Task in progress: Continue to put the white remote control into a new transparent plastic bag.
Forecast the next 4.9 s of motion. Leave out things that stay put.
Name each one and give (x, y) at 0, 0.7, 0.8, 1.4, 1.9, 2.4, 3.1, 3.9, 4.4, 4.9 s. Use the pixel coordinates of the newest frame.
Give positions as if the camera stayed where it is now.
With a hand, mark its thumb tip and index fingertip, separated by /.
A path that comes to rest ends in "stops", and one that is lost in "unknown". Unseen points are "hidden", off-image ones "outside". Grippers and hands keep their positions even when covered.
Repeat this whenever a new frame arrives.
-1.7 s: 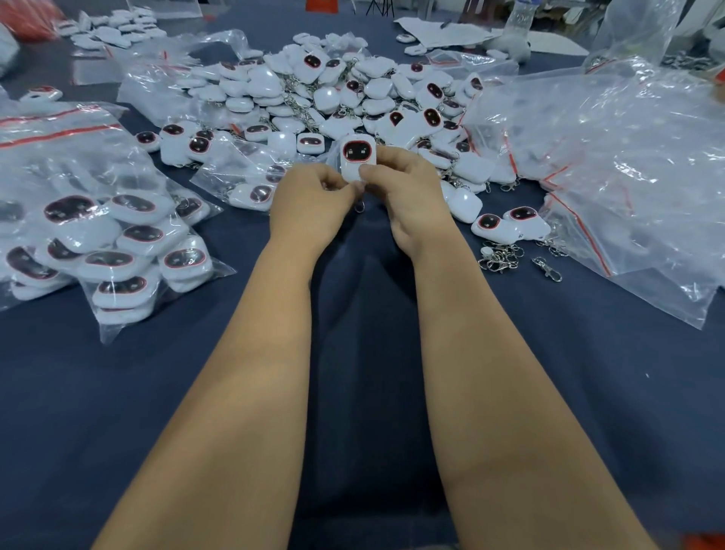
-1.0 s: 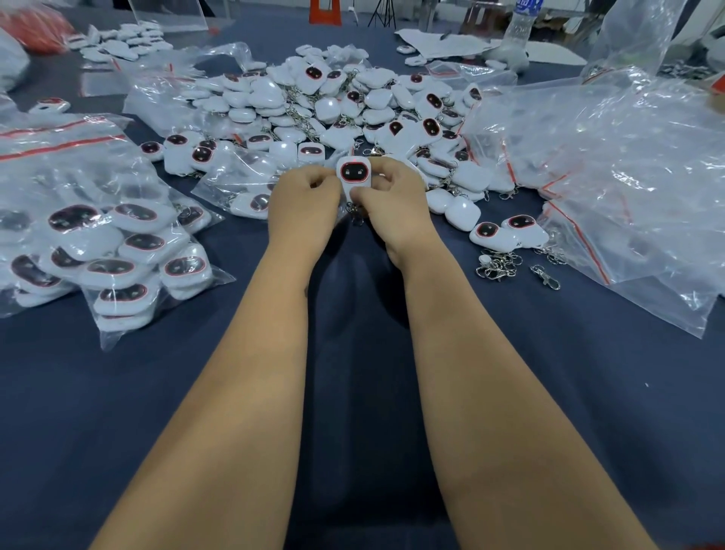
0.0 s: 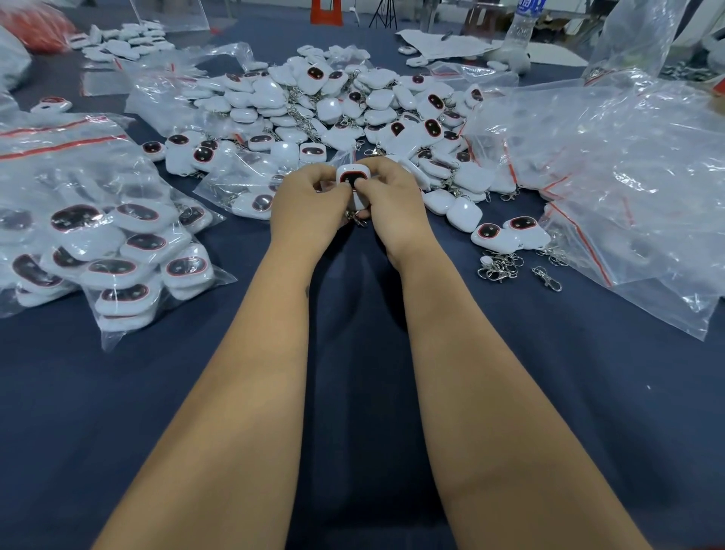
white remote control with keychain: (353, 183) (350, 184) (347, 173) (352, 168) (344, 180) (330, 180) (312, 186) hidden hidden hidden
white remote control with keychain: hidden hidden hidden hidden hidden hidden (387, 181) (370, 194) (373, 165) (351, 176)
left hand: (346, 185)/(360, 180) (346, 176)/(350, 186) (342, 168)/(343, 176) (347, 170)/(345, 185) (327, 169)/(332, 150) (320, 157)/(328, 140) (299, 190)/(311, 167) (325, 189)/(342, 181) (327, 182)/(342, 166) (343, 180)/(360, 194)
right hand: (359, 187)/(346, 175) (360, 193)/(343, 175) (355, 194)/(344, 169) (376, 176)/(386, 152) (364, 180)/(375, 161) (352, 205)/(348, 162) (383, 190)/(378, 160) (362, 202)/(371, 184) (365, 182)/(372, 159) (353, 199)/(347, 163)

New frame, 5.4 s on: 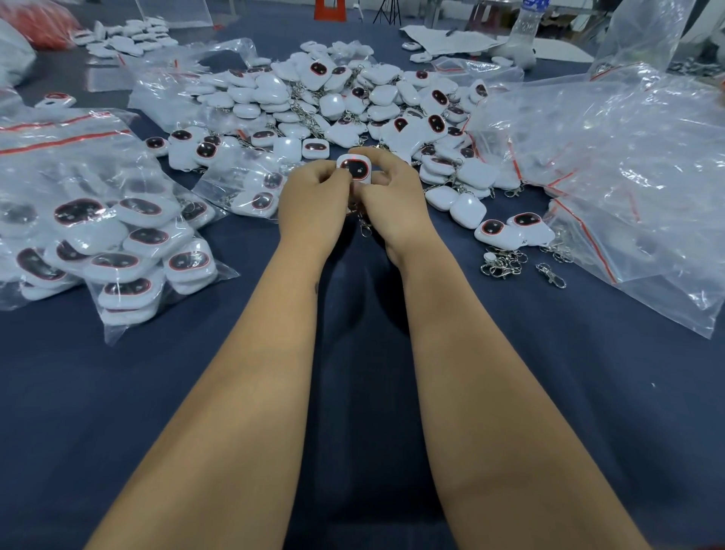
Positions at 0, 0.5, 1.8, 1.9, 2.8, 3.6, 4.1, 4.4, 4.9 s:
white remote control with keychain: (353, 174) (357, 178) (340, 162) (345, 159) (345, 169) (343, 169) hidden hidden hidden
white remote control with keychain: hidden hidden hidden hidden hidden hidden hidden (378, 185) (370, 171)
left hand: (348, 175)/(364, 180) (348, 169)/(359, 169) (338, 153)/(332, 168) (339, 158)/(335, 168) (348, 186)/(346, 165) (336, 156)/(344, 137) (335, 174)/(350, 163) (325, 198)/(354, 181) (328, 178)/(346, 158)
right hand: (352, 192)/(346, 159) (365, 178)/(348, 167) (357, 188)/(361, 159) (366, 182)/(373, 156) (354, 170)/(366, 163) (345, 197)/(336, 174) (367, 193)/(337, 183) (376, 203)/(379, 174) (385, 176)/(383, 151)

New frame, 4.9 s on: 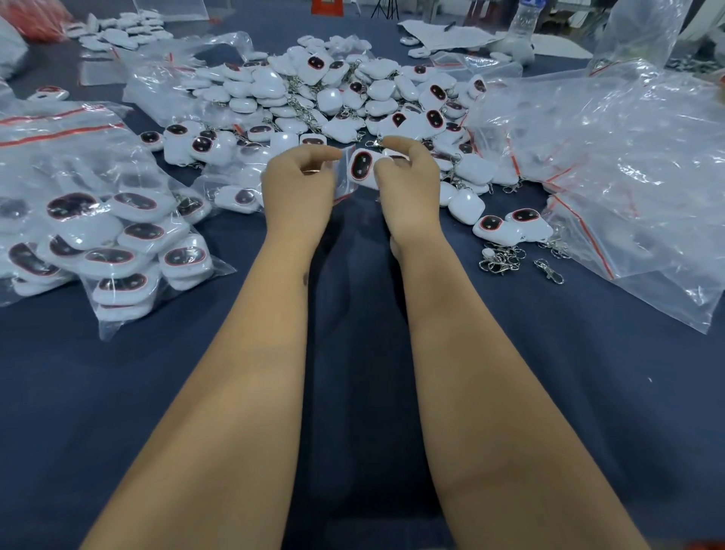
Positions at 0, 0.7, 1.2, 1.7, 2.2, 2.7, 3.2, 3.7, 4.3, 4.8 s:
white remote control with keychain: (368, 167) (354, 167) (358, 172) (354, 173) (355, 172) (355, 173) (339, 161) (353, 161) (364, 156) (346, 166)
left hand: (326, 173)/(344, 153) (330, 161)/(346, 147) (345, 185)/(365, 163) (343, 173)/(355, 164) (345, 170)/(353, 164) (352, 166)/(355, 170) (338, 153)/(333, 157) (351, 165)/(346, 183) (345, 186)/(342, 162) (328, 161)/(336, 143)
right hand: (383, 172)/(381, 146) (355, 182)/(351, 155) (362, 191)/(353, 154) (355, 182)/(346, 154) (360, 175)/(346, 164) (361, 178)/(345, 162) (347, 186)/(348, 162) (380, 162)/(384, 142) (373, 163)/(380, 150) (347, 179)/(355, 166)

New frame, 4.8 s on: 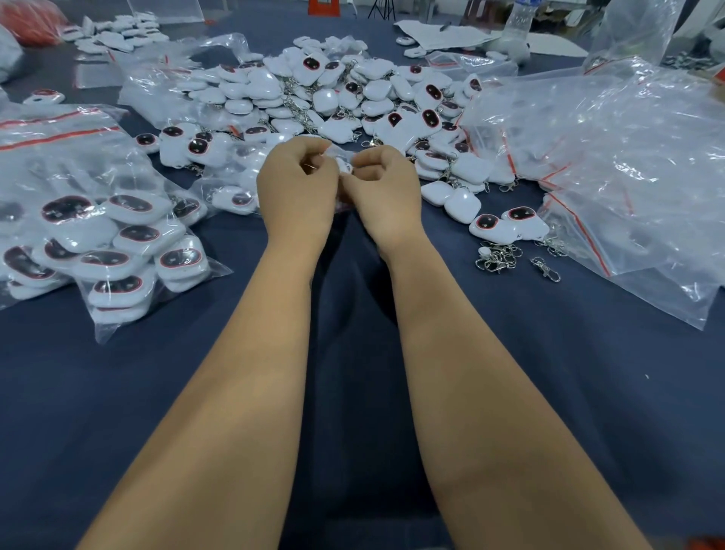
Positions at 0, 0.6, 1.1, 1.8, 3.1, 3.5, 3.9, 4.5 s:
transparent zip bag with red seal: (240, 178) (242, 178) (251, 182) stops
white remote control with keychain: (462, 205) (462, 205) (462, 205) (462, 205) hidden (390, 161) (368, 152) (359, 155)
white remote control with keychain: hidden hidden hidden (369, 183) (402, 189) (402, 189) hidden hidden
left hand: (323, 161)/(331, 143) (324, 158)/(335, 136) (335, 162)/(342, 138) (323, 197)/(336, 168) (327, 192)/(349, 180) (327, 192)/(351, 178) (327, 190)/(346, 176) (325, 168)/(332, 195)
right hand: (342, 179)/(350, 166) (342, 194)/(316, 180) (342, 201)/(328, 179) (363, 196)/(363, 161) (420, 205)/(458, 125) (403, 164)/(413, 140) (351, 163)/(353, 156) (345, 178)/(358, 183)

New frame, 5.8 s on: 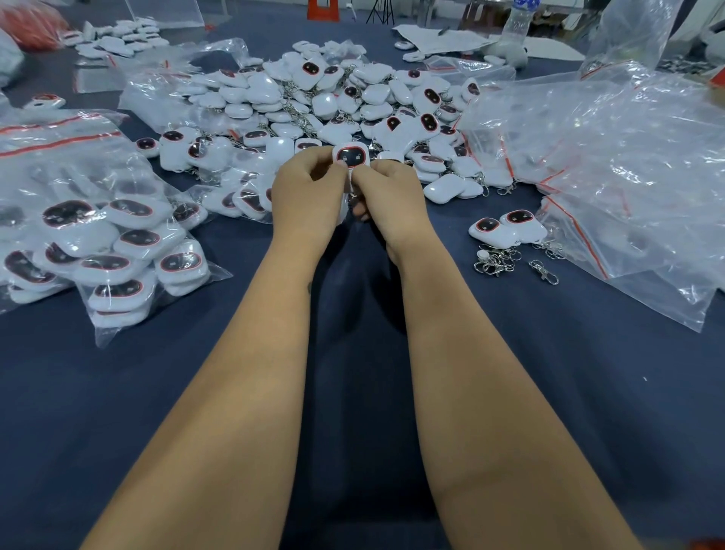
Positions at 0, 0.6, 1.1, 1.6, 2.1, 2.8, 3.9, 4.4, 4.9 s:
white remote control with keychain: (351, 162) (355, 176) (352, 175) (345, 175) (333, 160) (357, 153) hidden hidden hidden
white remote control with keychain: (444, 189) (444, 189) (444, 189) (444, 189) (444, 189) (444, 189) (444, 189) (418, 187) (393, 185)
left hand: (341, 166)/(356, 158) (347, 172)/(353, 163) (345, 173)/(352, 155) (337, 171)/(341, 157) (328, 160)/(325, 139) (321, 192)/(332, 188) (345, 190)/(359, 185) (319, 201)/(343, 192) (321, 201)/(347, 191)
right hand: (351, 177)/(358, 189) (364, 175)/(352, 169) (363, 169)/(354, 166) (360, 175)/(342, 164) (351, 194)/(346, 166) (383, 161)/(382, 154) (379, 187)/(365, 167) unknown

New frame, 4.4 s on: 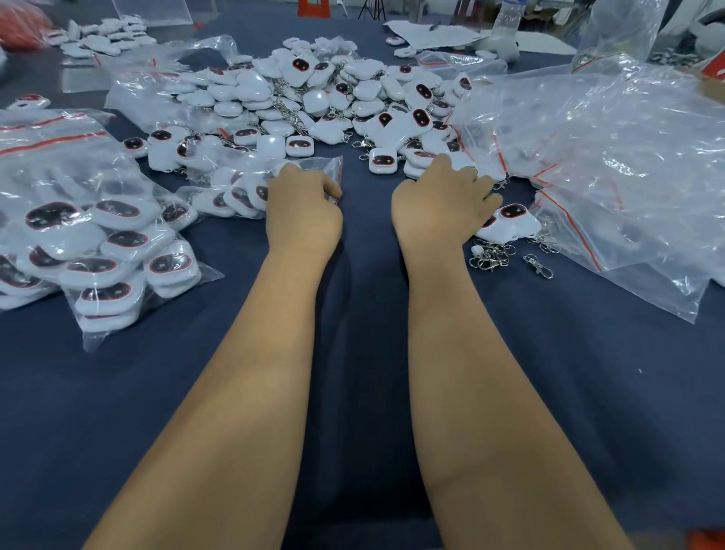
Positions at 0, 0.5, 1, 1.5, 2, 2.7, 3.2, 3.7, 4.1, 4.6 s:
white remote control with keychain: (412, 182) (386, 181) (360, 180) (369, 161) (378, 172) (356, 171) stops
left hand: (310, 199)/(335, 189) (313, 199)/(339, 189) (308, 190)/(320, 168) (334, 189)/(339, 174) (374, 171)/(383, 150) (354, 179)/(371, 162) (351, 177)/(368, 162) (354, 172)/(367, 158) (352, 173)/(366, 159) (349, 170)/(362, 159)

